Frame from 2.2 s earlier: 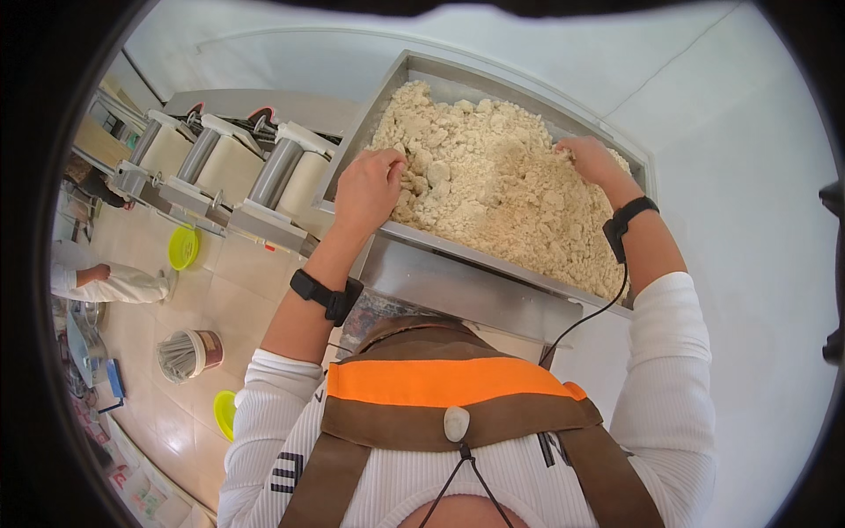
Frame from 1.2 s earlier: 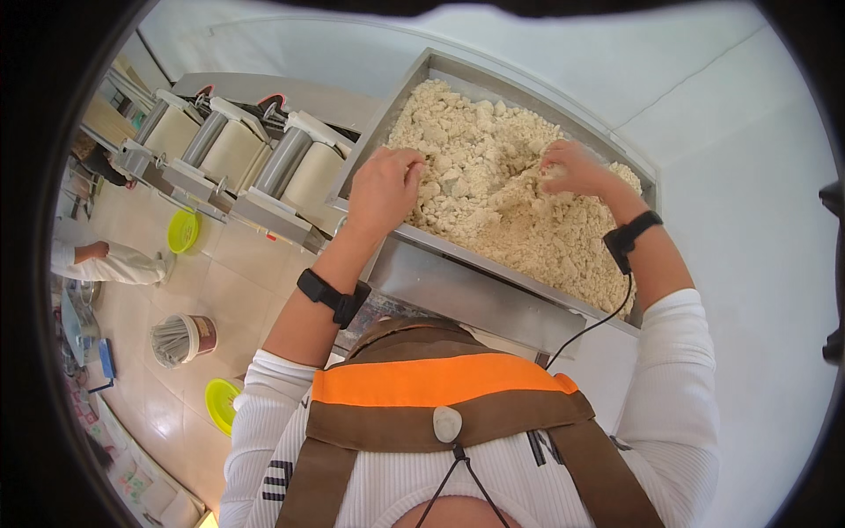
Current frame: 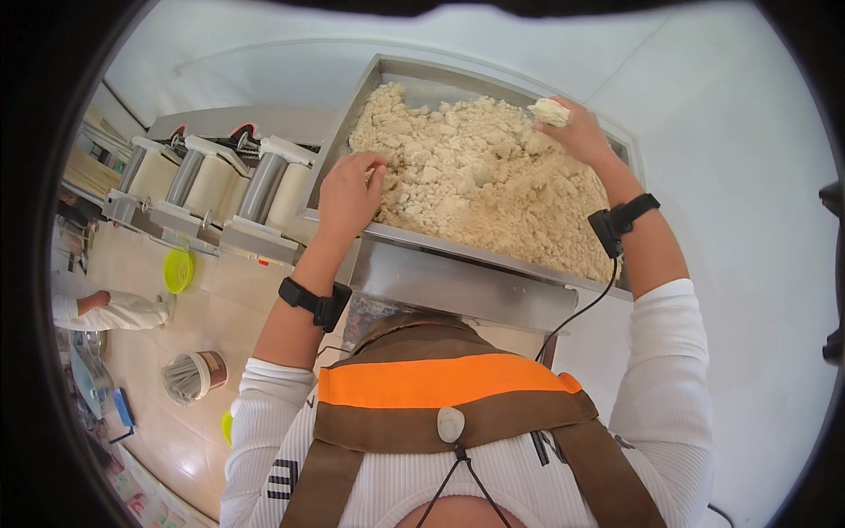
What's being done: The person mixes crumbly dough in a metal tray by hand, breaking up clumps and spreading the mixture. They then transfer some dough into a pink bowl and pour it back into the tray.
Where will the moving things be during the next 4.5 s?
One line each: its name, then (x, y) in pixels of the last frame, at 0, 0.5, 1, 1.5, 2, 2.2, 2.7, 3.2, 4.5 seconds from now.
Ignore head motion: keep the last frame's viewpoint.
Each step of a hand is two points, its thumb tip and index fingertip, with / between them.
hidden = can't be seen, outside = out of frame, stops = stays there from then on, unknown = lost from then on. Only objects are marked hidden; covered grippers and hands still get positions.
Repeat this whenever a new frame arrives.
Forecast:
left hand: (380, 168)/(380, 163) (378, 165)/(379, 161) (379, 167)/(378, 164) (380, 167)/(380, 163) (380, 167)/(379, 164) (381, 167)/(379, 164) (380, 168)/(380, 164) (381, 167)/(380, 164) (471, 221)/(477, 215)
right hand: (534, 124)/(543, 104) (562, 141)/(553, 123) (538, 150)/(549, 128) (501, 167)/(501, 140) (507, 166)/(512, 145) (496, 166)/(495, 151) (518, 201)/(513, 170) (569, 160)/(559, 145) (549, 214)/(547, 206)

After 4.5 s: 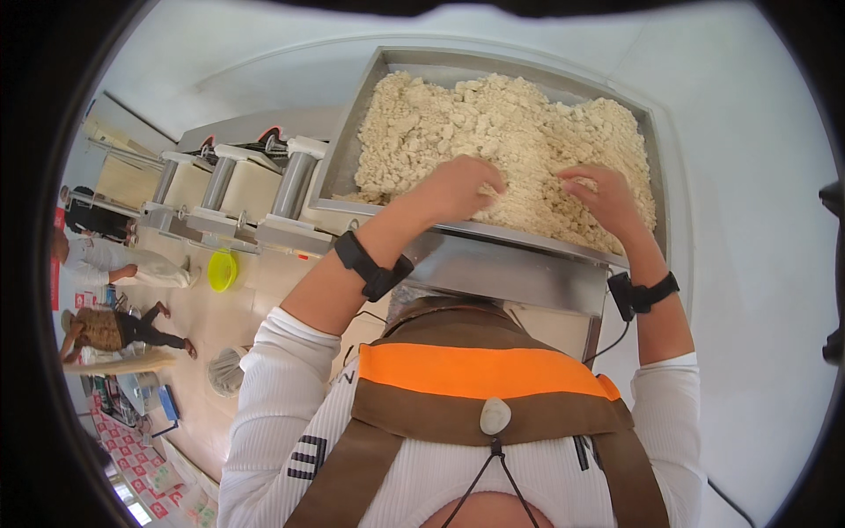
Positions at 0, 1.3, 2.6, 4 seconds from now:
left hand: (486, 199)/(492, 192) (407, 87)/(396, 88) (407, 130)/(378, 136) (390, 168)/(386, 163)
right hand: (567, 186)/(565, 178) (573, 211)/(577, 207) (571, 205)/(577, 207) (577, 207)/(583, 204)

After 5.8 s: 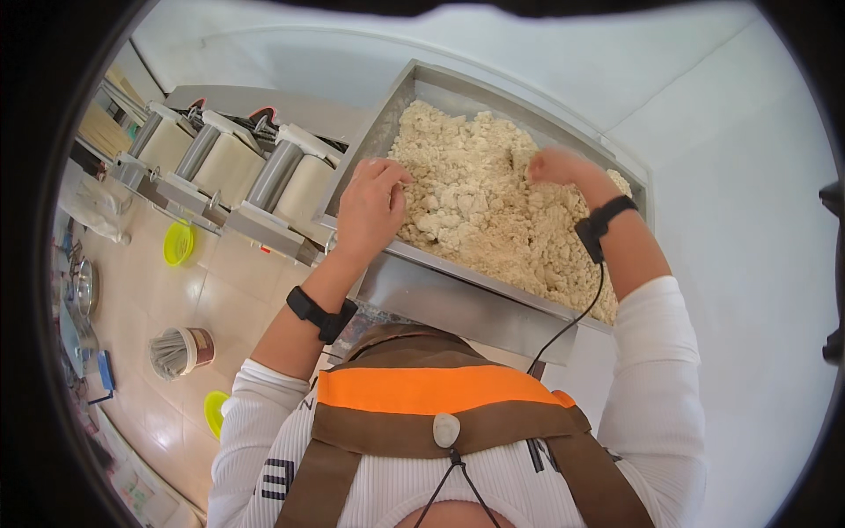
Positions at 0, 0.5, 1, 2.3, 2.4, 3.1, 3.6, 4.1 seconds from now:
crumbly pale dough: (499, 205) (499, 199) (502, 203) (483, 197) (482, 198) (513, 208) stops
left hand: (395, 184)/(403, 181) (396, 187)/(403, 183) (399, 186)/(406, 175) (429, 180)/(429, 162) (427, 188)/(434, 156) (426, 188)/(427, 164) (425, 186)/(415, 182) (419, 190)/(417, 181)
right hand: (525, 180)/(526, 170) (508, 165)/(510, 144) (560, 171)/(559, 155) (467, 179)/(452, 159) (462, 166)/(449, 149) (430, 182)/(434, 177) (503, 188)/(499, 164) (565, 226)/(543, 209)

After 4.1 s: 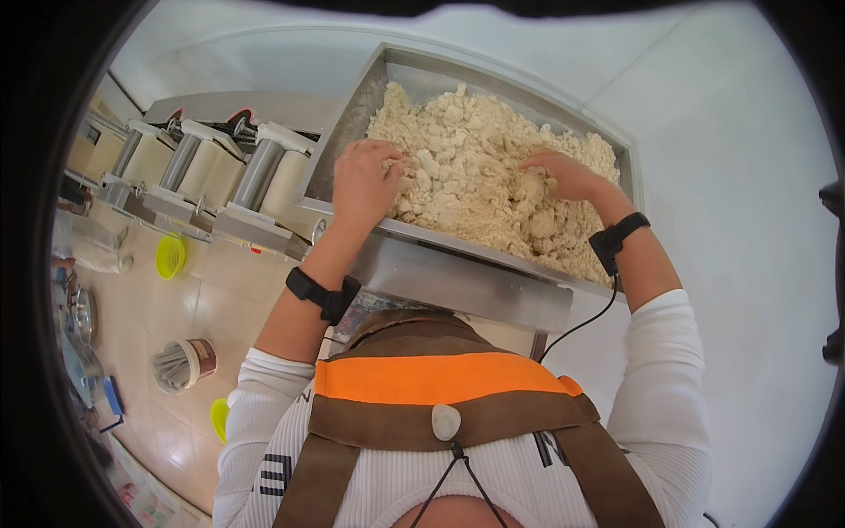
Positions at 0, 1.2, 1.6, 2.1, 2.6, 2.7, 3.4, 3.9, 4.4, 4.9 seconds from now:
crumbly pale dough: (488, 178) (485, 180) (492, 177) (496, 180) (482, 172) (483, 171) (495, 178) (490, 180) (513, 186) (510, 190)
left hand: (398, 165)/(394, 157) (398, 164)/(396, 161) (440, 194)/(442, 188) (454, 219)/(433, 223) (413, 207)/(407, 181) (414, 205)/(409, 180) (366, 170)/(383, 152) (365, 165)/(392, 144) (515, 98)/(512, 91) (499, 153)/(510, 143)
right hand: (550, 192)/(526, 177) (537, 223)/(532, 212) (503, 246)/(498, 240) (561, 200)/(556, 186) (516, 195)/(526, 166) (517, 199)/(524, 168) (551, 243)/(539, 195) (556, 179)/(559, 166) (564, 226)/(574, 235) (566, 227)/(572, 228)

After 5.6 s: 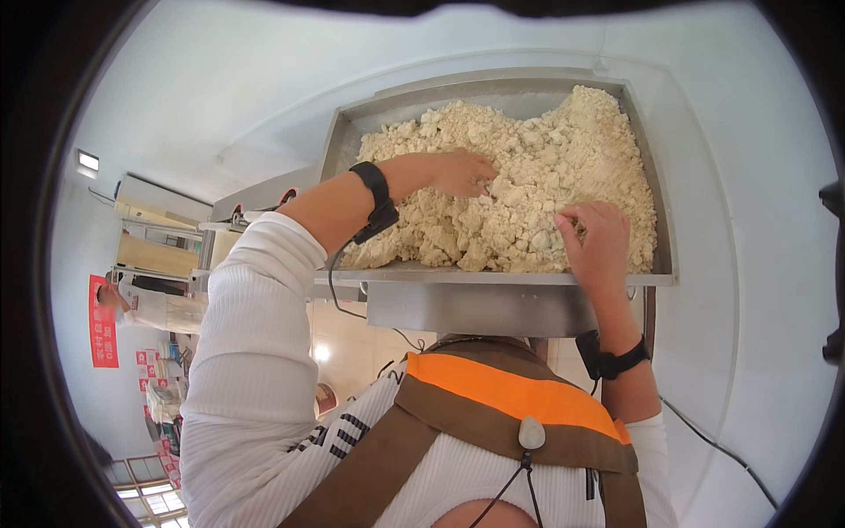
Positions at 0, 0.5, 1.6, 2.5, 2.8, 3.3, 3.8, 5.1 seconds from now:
crumbly pale dough: (508, 187) (500, 187) (502, 189) (502, 187) (497, 185) (492, 186) stops
left hand: (471, 188)/(488, 173) (402, 193)/(429, 186) (449, 226)/(474, 215) (425, 251)/(446, 238) (380, 211)/(394, 200) (381, 239)/(404, 215) (360, 220)/(370, 209) (357, 219)/(359, 207)
right hand: (561, 220)/(568, 216) (560, 218)/(567, 216) (562, 215)/(570, 214) (563, 212)/(571, 212) (563, 213)/(571, 213) (566, 212)/(572, 211) (567, 213)/(574, 213) (517, 152)/(513, 128)

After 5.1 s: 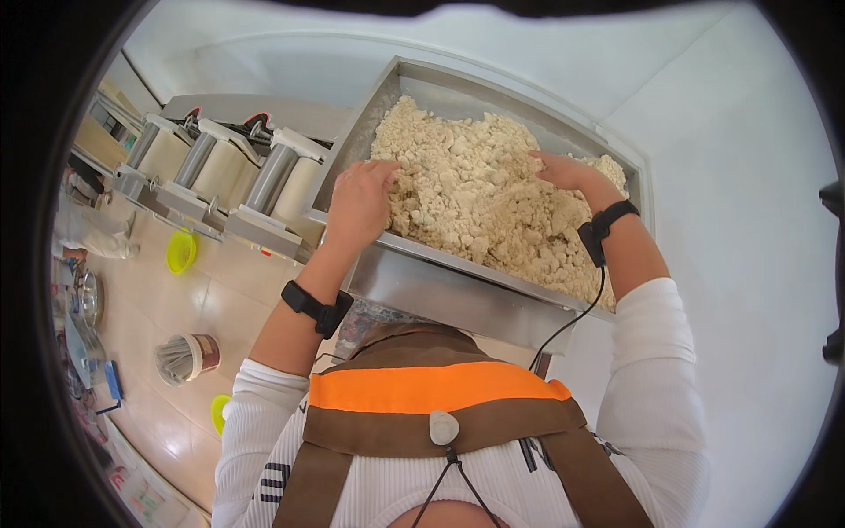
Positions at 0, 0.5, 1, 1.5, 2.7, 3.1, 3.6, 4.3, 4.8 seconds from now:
left hand: (389, 177)/(394, 166) (394, 186)/(395, 169) (393, 187)/(392, 173) (394, 189)/(393, 175) stops
right hand: (534, 181)/(535, 159) (536, 185)/(538, 179) (603, 175)/(615, 175) (574, 190)/(580, 175) (545, 277)/(582, 229) (506, 208)/(515, 159) (560, 223)/(551, 200) (514, 222)/(520, 174) (500, 159)/(520, 120)

